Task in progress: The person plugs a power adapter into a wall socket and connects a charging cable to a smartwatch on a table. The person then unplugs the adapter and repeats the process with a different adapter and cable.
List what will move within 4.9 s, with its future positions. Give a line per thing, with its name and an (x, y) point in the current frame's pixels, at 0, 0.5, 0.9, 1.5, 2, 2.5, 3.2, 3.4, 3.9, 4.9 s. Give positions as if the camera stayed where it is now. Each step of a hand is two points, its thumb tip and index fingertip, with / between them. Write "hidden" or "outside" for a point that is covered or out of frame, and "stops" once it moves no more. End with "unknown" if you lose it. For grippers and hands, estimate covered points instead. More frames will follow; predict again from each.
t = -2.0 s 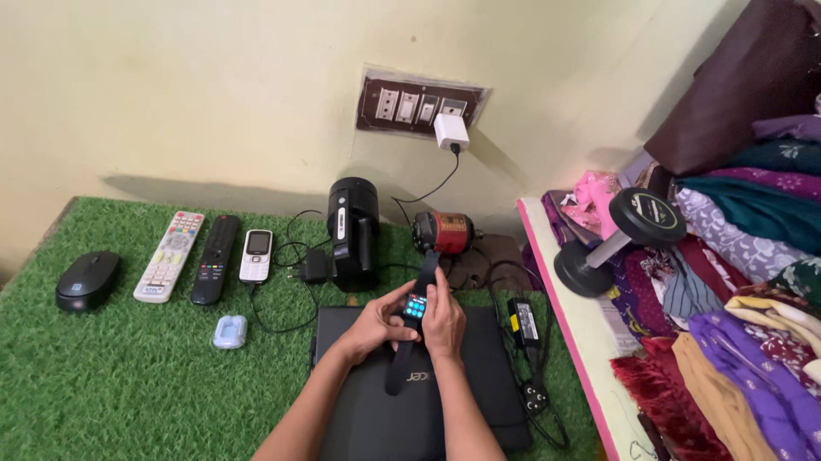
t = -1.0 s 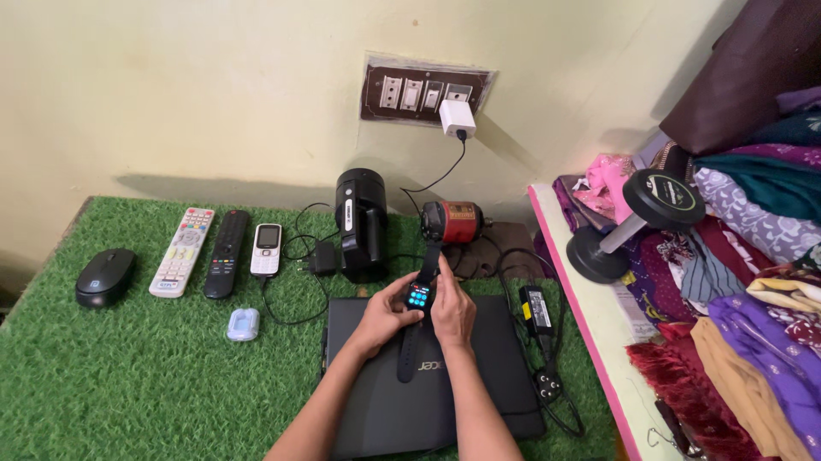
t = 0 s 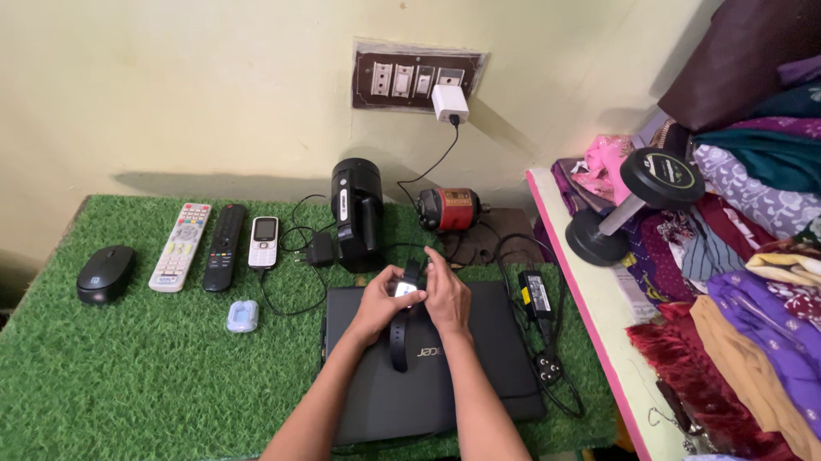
black smartwatch: (405, 292) (405, 302) (394, 300) (382, 303) (382, 305) (378, 317) stops
left hand: (424, 296)/(412, 282) (420, 324)/(415, 272) (391, 320)/(380, 292) (366, 324)/(365, 295) (364, 324)/(367, 294) (351, 321)/(368, 302) (357, 298)/(356, 290) (361, 296)/(352, 296) (360, 290)/(352, 289) (385, 180)/(375, 151)
right hand: (431, 267)/(430, 248) (425, 280)/(413, 253) (433, 276)/(425, 260) (439, 286)/(433, 265) (441, 266)/(453, 258) (474, 262)/(478, 265) (469, 263)/(473, 268) (452, 264)/(458, 269) (440, 265)/(447, 269) (403, 160)/(420, 124)

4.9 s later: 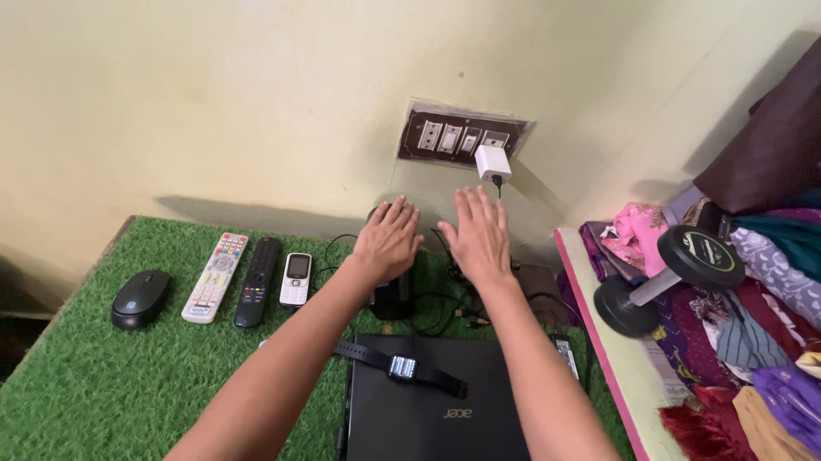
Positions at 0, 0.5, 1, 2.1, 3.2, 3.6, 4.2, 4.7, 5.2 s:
white power adapter: (493, 164) (493, 164) (493, 164) (482, 161) (483, 185) (441, 237) (437, 302) (436, 328) (429, 337)
thin black watch charging cable: (499, 190) (499, 190) (499, 190) (455, 231) (493, 203) (468, 254) (466, 315) (466, 337) (459, 346)
left hand: (420, 240)/(413, 210) (426, 208)/(417, 177) (437, 197)/(426, 169) (438, 198)/(425, 177) (443, 187)/(443, 194) (436, 216)/(437, 223) (443, 306)/(435, 283) (440, 343)/(431, 312) (432, 344)/(427, 321)
right hand: (442, 224)/(461, 191) (451, 201)/(479, 158) (440, 192)/(465, 153) (468, 168)/(493, 147) (471, 198)/(501, 184) (444, 263)/(457, 225) (466, 296)/(456, 295) (481, 318)/(461, 326) (460, 333)/(462, 351)

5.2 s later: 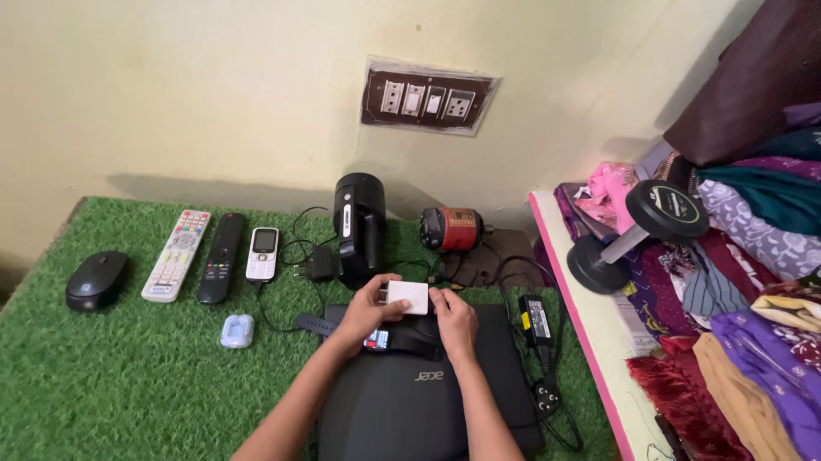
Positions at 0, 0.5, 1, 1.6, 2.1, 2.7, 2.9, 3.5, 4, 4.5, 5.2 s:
thin black watch charging cable: (432, 302) (433, 300) (428, 301) (424, 303) (423, 311) (418, 311) (418, 309) (423, 308) (421, 312) (420, 308) (456, 298)
left hand: (407, 302)/(402, 280) (404, 302)/(401, 278) (396, 304)/(395, 282) (392, 301)/(392, 279) (389, 300)/(390, 277) (393, 304)/(388, 276) (397, 311)/(387, 274) stops
right hand: (434, 290)/(438, 308) (434, 296)/(432, 298) (433, 295)/(433, 303) (427, 300)/(428, 294) (417, 313)/(424, 301) (414, 314)/(423, 305) (415, 311)/(424, 300) (416, 312)/(423, 300) (416, 314)/(424, 305) (413, 311)/(424, 294) (442, 295)/(468, 293)

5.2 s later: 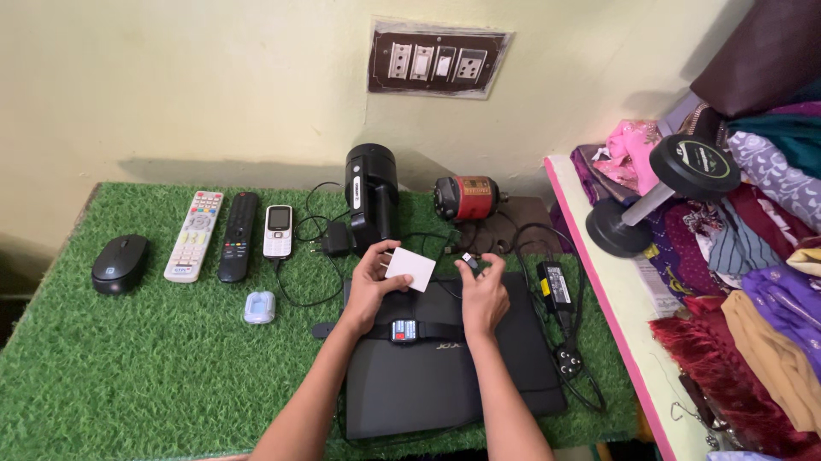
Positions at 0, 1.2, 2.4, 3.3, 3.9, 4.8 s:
black smartwatch: (404, 330) (404, 330) (407, 332) (344, 335) (219, 353) (133, 355)
white power adapter: (410, 269) (431, 283) stops
thin black watch charging cable: (473, 264) (519, 267) (505, 265) (414, 264) (260, 294) (158, 352)
left hand: (410, 278)/(400, 244) (436, 298)/(414, 266) (412, 355)/(409, 322) (349, 359)/(348, 317) (230, 385)/(235, 336) (109, 377)/(110, 336)
right hand: (459, 261)/(486, 258) (517, 262)/(501, 270) (502, 257)/(489, 263) (429, 231)/(416, 238) (282, 270)/(278, 269) (208, 372)/(176, 344)

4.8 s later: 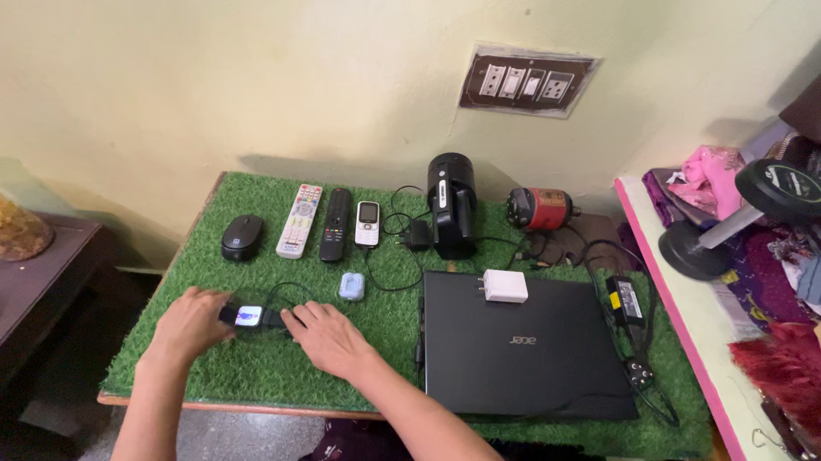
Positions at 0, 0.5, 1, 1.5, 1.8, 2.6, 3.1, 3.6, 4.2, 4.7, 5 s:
white power adapter: (504, 286) (504, 286) (504, 286) (504, 286) (504, 286) (496, 292) (508, 291) (507, 291) (493, 270) stops
light blue earbud case: (351, 286) (358, 294) (363, 301) (435, 318) (466, 333) (475, 338) stops
black USB cable: (523, 256) (523, 256) (523, 256) (523, 256) (523, 256) (523, 256) (528, 258) (527, 260) (536, 256) (518, 271) (514, 273)
left hand: (229, 330)/(233, 296) (297, 299)/(303, 273) (362, 315)/(360, 279) (425, 339)/(431, 301) (456, 354)/(464, 316) (496, 319)/(491, 260) (507, 312)/(513, 272) (508, 314)/(508, 269) (502, 291)/(488, 258) (496, 291)/(488, 259) (492, 292)/(488, 258)
right hand: (308, 337)/(287, 309) (338, 313)/(339, 285) (365, 308)/(358, 292) (456, 289)/(454, 281) (498, 278)/(496, 271) (517, 291)/(519, 275) (536, 259)/(532, 253) (528, 271)/(531, 252) (542, 261)/(540, 252) (525, 273)/(526, 263) (521, 274)/(523, 264)

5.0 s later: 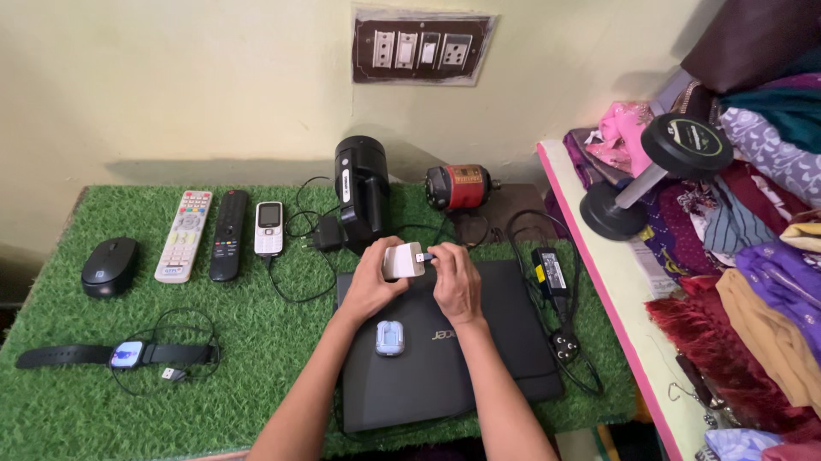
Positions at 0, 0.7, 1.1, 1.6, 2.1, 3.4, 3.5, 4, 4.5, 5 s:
white power adapter: (403, 261) (404, 261) (403, 263) (403, 265) (400, 264) (414, 271) (416, 267) (418, 245) stops
black USB cable: (428, 257) (431, 259) (429, 260) (429, 262) (427, 263) (442, 282) (443, 279) (422, 275) stops
left hand: (408, 282)/(399, 245) (409, 281)/(402, 246) (409, 282)/(403, 244) (409, 285)/(402, 247) (408, 283)/(404, 246) (407, 290)/(404, 242) (410, 284)/(397, 239) (410, 263)/(406, 248) (415, 263)/(414, 250) (409, 260)/(407, 244)
right hand: (435, 257)/(434, 248) (433, 260)/(433, 249) (432, 259)/(432, 251) (434, 263)/(430, 254) (417, 265)/(426, 247) (416, 269)/(429, 262) (421, 264)/(432, 259) (432, 246)/(430, 251) (436, 242)/(433, 252) (433, 249)/(426, 261)

